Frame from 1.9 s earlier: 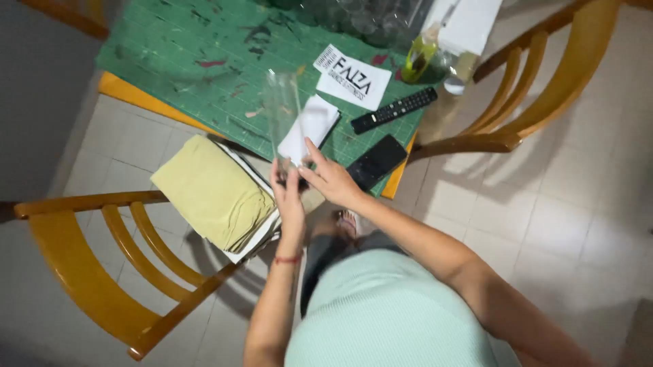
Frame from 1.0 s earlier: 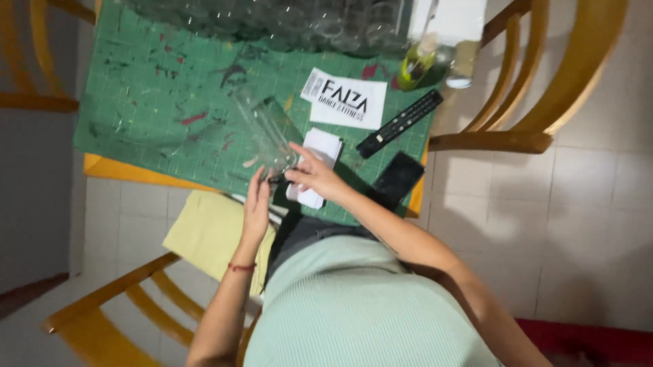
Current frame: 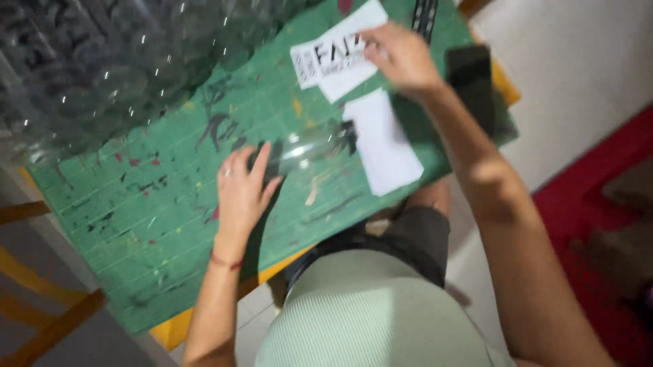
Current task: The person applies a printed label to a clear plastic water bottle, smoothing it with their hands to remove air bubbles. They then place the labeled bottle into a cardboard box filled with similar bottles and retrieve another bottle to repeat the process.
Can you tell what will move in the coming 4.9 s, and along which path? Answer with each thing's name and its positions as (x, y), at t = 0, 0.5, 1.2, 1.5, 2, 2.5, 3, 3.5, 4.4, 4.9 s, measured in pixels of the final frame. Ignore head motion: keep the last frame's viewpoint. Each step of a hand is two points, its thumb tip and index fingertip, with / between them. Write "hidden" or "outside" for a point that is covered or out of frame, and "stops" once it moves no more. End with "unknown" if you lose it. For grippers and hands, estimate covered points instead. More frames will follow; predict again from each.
clear plastic bottle with black cap: (303, 150) (293, 167) (279, 196) stops
clear FAIZA printed label: (335, 56) (341, 62) (311, 146) (307, 188) (296, 210) (292, 213) (292, 215) (295, 214) (300, 223) (301, 222)
left hand: (278, 177)/(266, 146) (277, 189)/(262, 156) (294, 203)/(255, 172) (273, 199)/(273, 183) (280, 226)/(286, 206) (289, 228)/(287, 213) (292, 232)/(288, 216) (298, 236)/(291, 217) (303, 236)/(292, 216) (306, 236)/(296, 215)
right hand: (367, 50)/(360, 37) (347, 75)/(342, 29) (330, 138)/(318, 122) (318, 177)/(312, 162) (287, 223)/(284, 215) (290, 227)/(288, 220) (293, 224)/(293, 222) (297, 223)/(296, 221) (304, 216)/(303, 217) (307, 216)/(306, 215)

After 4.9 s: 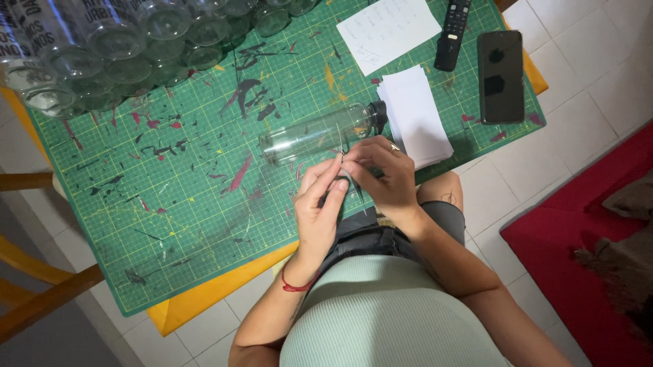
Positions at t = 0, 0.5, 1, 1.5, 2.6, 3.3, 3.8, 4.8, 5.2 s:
clear FAIZA printed label: (343, 163) (343, 162) (342, 162) (344, 164) (341, 179) stops
left hand: (344, 181)/(337, 156) (344, 185)/(336, 157) (344, 185)/(336, 157) (340, 180)/(336, 156) (338, 166)/(338, 159) stops

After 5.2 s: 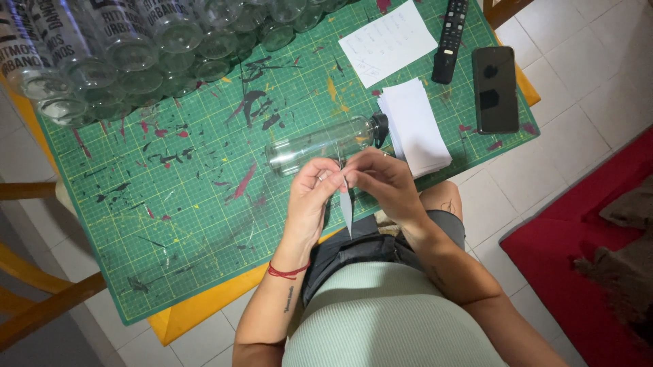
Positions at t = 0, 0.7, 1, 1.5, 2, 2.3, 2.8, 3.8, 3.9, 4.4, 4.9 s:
clear FAIZA printed label: (345, 185) (347, 177) (375, 145) (573, 128) (550, 180) (474, 158) (335, 156) (328, 191) (328, 192) (331, 183) (328, 175)
white label backing sheet: (346, 202) (345, 181) (343, 139) (416, 94) (404, 125) (417, 118) stops
left hand: (342, 173)/(339, 168) (340, 175)/(340, 170) (319, 144)/(320, 142) (369, 71)/(371, 73) (377, 82)/(374, 73) (387, 97)/(388, 98) (333, 176)/(338, 160) (281, 206)/(286, 201) (282, 206)/(286, 201) (291, 197)/(289, 196) (284, 188)/(283, 193)
right hand: (348, 174)/(345, 175) (349, 171)/(350, 174) (406, 144)/(403, 159) (644, 164)/(644, 133) (647, 182)/(629, 163) (545, 138)/(538, 158) (358, 185)/(353, 165) (366, 185)/(364, 178) (372, 181)/(371, 175) (379, 164)/(380, 162) (370, 152)/(372, 152)

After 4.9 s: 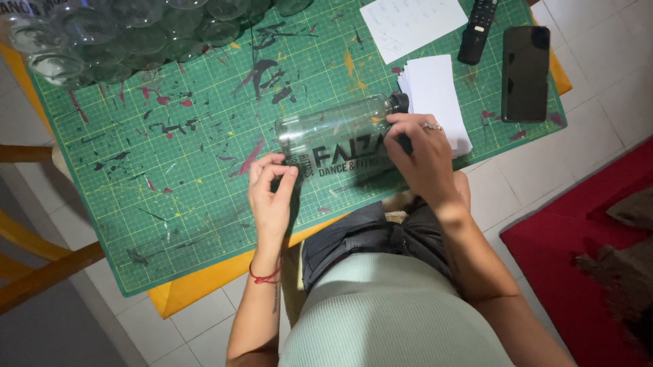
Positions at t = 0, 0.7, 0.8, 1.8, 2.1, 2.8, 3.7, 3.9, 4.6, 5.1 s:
clear FAIZA printed label: (340, 157) (335, 135) (335, 135) (335, 132) stops
left hand: (293, 168)/(291, 173) (292, 149)/(290, 156) (291, 148)/(289, 155) (291, 145)/(289, 151) (292, 145)/(289, 152) (292, 145)/(288, 151) (291, 144)/(288, 150) (291, 144)/(287, 150) stops
right hand: (387, 135)/(389, 136) (386, 110)/(388, 116) (386, 110)/(388, 115) (384, 109)/(386, 112) (384, 109)/(386, 111) (383, 109)/(386, 111) (382, 109)/(386, 111) (382, 109)/(386, 109) (379, 112)/(387, 102) (379, 112)/(387, 102)

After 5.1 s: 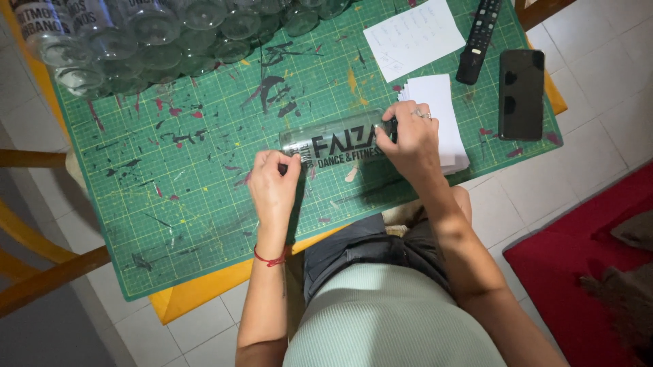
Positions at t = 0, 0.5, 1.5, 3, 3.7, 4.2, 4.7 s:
right hand: (381, 131)/(388, 121) (363, 127)/(381, 95) (321, 140)/(356, 95) (296, 134)/(317, 94) (353, 123)/(366, 101) (287, 144)/(297, 118) (329, 143)/(341, 116)

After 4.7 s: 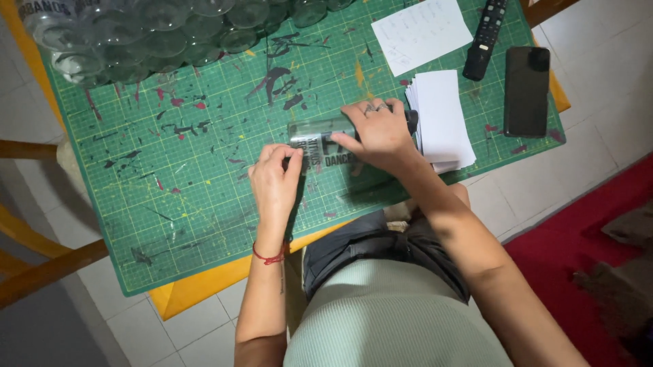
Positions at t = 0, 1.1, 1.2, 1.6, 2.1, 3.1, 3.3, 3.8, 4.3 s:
clear plastic bottle with black cap: (351, 134) (335, 135) stops
clear FAIZA printed label: (342, 148) (326, 150) (325, 149) (325, 149) (321, 150) (329, 144) (329, 145) (324, 143) (322, 143)
left hand: (301, 151)/(296, 159) (283, 160)/(282, 165) (282, 159)/(281, 165) (277, 159)/(283, 164) (284, 164)/(285, 165) (284, 162)/(284, 163) (284, 161)/(284, 163) (276, 160)/(283, 164) (274, 146)/(276, 127)
right hand: (334, 136)/(346, 109) (300, 130)/(304, 114) (312, 132)/(314, 116) (304, 143)/(317, 115) (291, 145)/(315, 124) (368, 122)/(371, 100) (339, 134)/(347, 107) (287, 157)/(294, 119) (282, 155)/(296, 122)

